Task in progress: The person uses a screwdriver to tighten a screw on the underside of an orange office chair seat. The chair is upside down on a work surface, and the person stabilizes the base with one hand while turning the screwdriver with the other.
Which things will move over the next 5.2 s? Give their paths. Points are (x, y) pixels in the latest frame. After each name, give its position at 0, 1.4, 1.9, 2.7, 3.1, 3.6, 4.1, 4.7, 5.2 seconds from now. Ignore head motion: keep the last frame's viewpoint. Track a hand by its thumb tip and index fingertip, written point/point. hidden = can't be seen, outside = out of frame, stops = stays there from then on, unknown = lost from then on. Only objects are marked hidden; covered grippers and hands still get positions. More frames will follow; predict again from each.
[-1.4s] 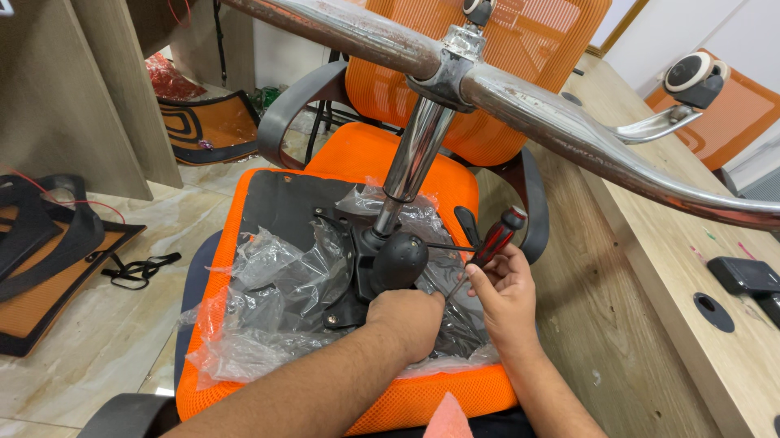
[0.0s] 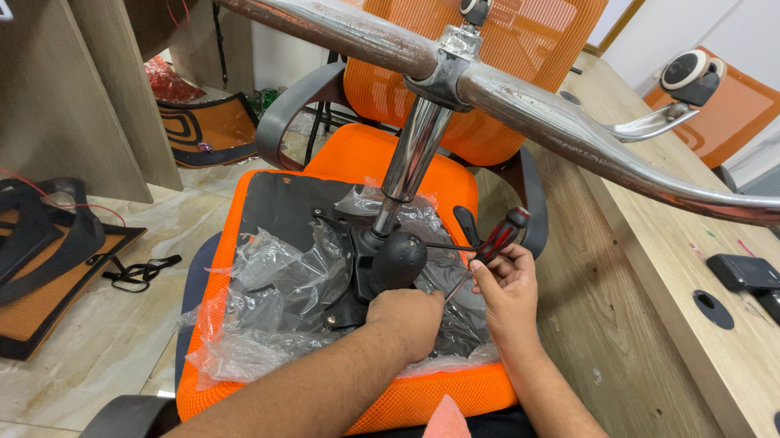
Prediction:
right hand: (477, 262)/(495, 246) (469, 257)/(483, 241) (480, 257)/(492, 238) (474, 256)/(491, 238) (473, 258)/(482, 242) (480, 256)/(485, 242) (476, 257)/(483, 240) (492, 266)/(490, 238) (492, 258)/(494, 241)

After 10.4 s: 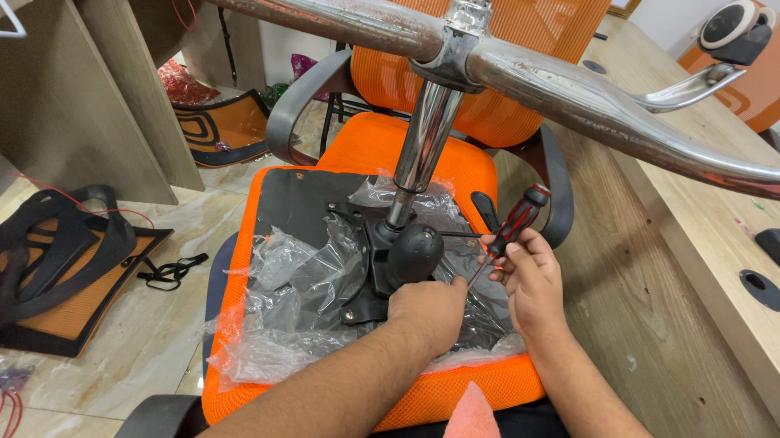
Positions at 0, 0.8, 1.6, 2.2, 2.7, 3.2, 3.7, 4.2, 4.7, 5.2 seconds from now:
left hand: (441, 320)/(451, 294) (440, 320)/(449, 292) (442, 319)/(450, 294) (442, 318)/(449, 296) (456, 323)/(459, 291) (459, 309)/(465, 282) (456, 306)/(465, 278) (457, 304)/(464, 278) (455, 311)/(463, 284) (445, 318)/(452, 295)
right hand: (512, 246)/(506, 231) (524, 239)/(509, 234) (520, 235)/(510, 229) (528, 222)/(499, 217) (535, 214)/(500, 221) (549, 225)/(507, 231) (515, 226)/(500, 221) (492, 237)/(483, 223) (487, 237)/(488, 220) (503, 226)/(497, 226)

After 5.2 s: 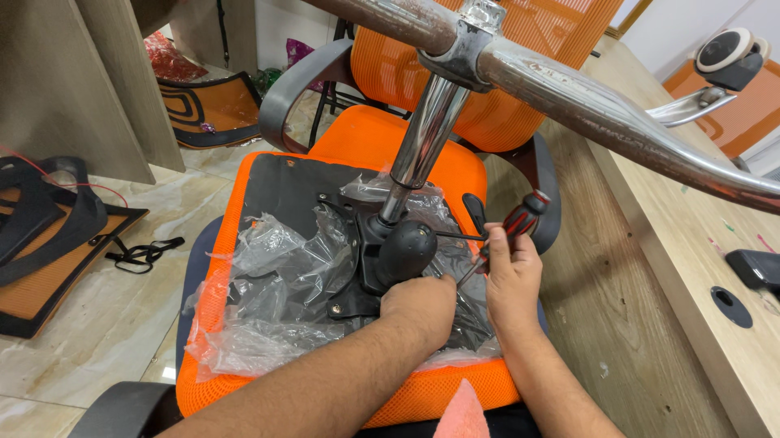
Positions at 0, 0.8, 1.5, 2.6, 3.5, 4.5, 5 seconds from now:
right hand: (495, 228)/(489, 228) (484, 240)/(496, 224) (473, 242)/(489, 229) (506, 233)/(495, 223) (524, 237)/(512, 226) (500, 237)/(494, 226) (491, 239)/(490, 224)

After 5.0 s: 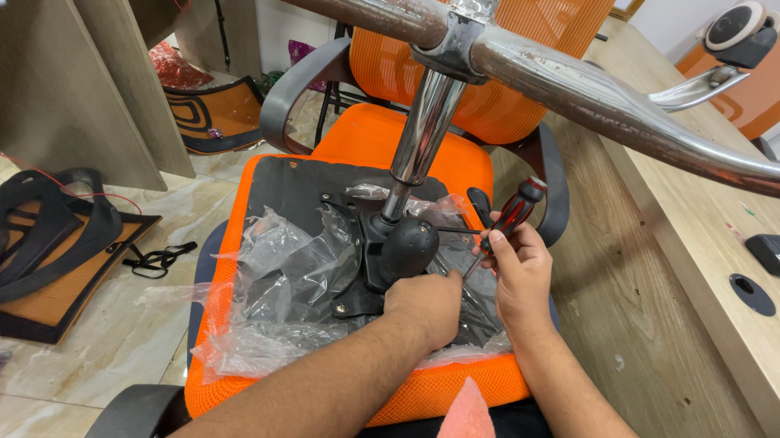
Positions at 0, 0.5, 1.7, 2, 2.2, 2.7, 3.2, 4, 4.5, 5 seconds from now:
red and black screwdriver: (505, 223) (508, 227) (515, 234) (520, 238) (519, 238) (523, 233) (544, 234) (473, 241) (463, 267) (483, 230)
left hand: (440, 313)/(447, 289) (440, 318)/(448, 293) (442, 314)/(450, 288) (440, 316)/(448, 292) (441, 317)/(448, 294) (444, 306)/(450, 289) (440, 314)/(450, 296) (439, 318)/(447, 304) (455, 321)/(447, 310) (455, 324)/(446, 315)
right hand: (495, 234)/(494, 219) (502, 234)/(502, 223) (500, 240)/(517, 223) (527, 240)/(516, 224) (519, 245)/(510, 226) (507, 239)/(505, 222) (532, 233)/(529, 218) (472, 257)/(478, 242) (456, 282)/(460, 263) (478, 251)/(484, 238)

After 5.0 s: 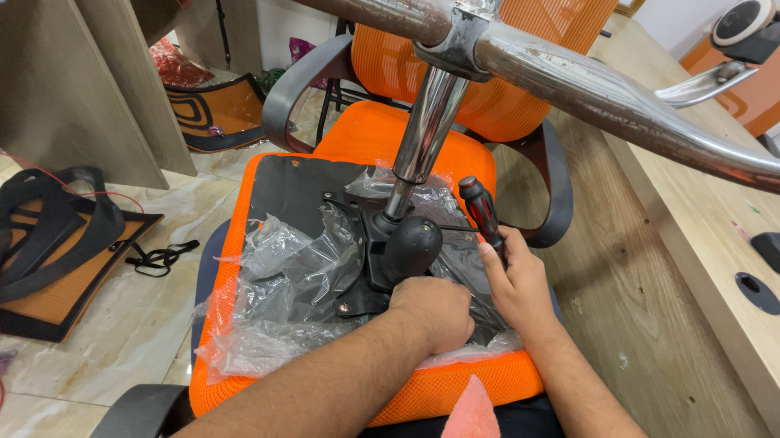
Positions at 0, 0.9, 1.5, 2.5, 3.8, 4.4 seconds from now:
red and black screwdriver: (489, 227) (465, 254) (459, 262) (468, 243) (477, 248) (486, 242)
right hand: (483, 248)/(489, 236) (462, 266)/(468, 246) (455, 267)/(461, 249) (480, 262)/(484, 251) (485, 267)/(492, 260) (492, 259)/(497, 256)

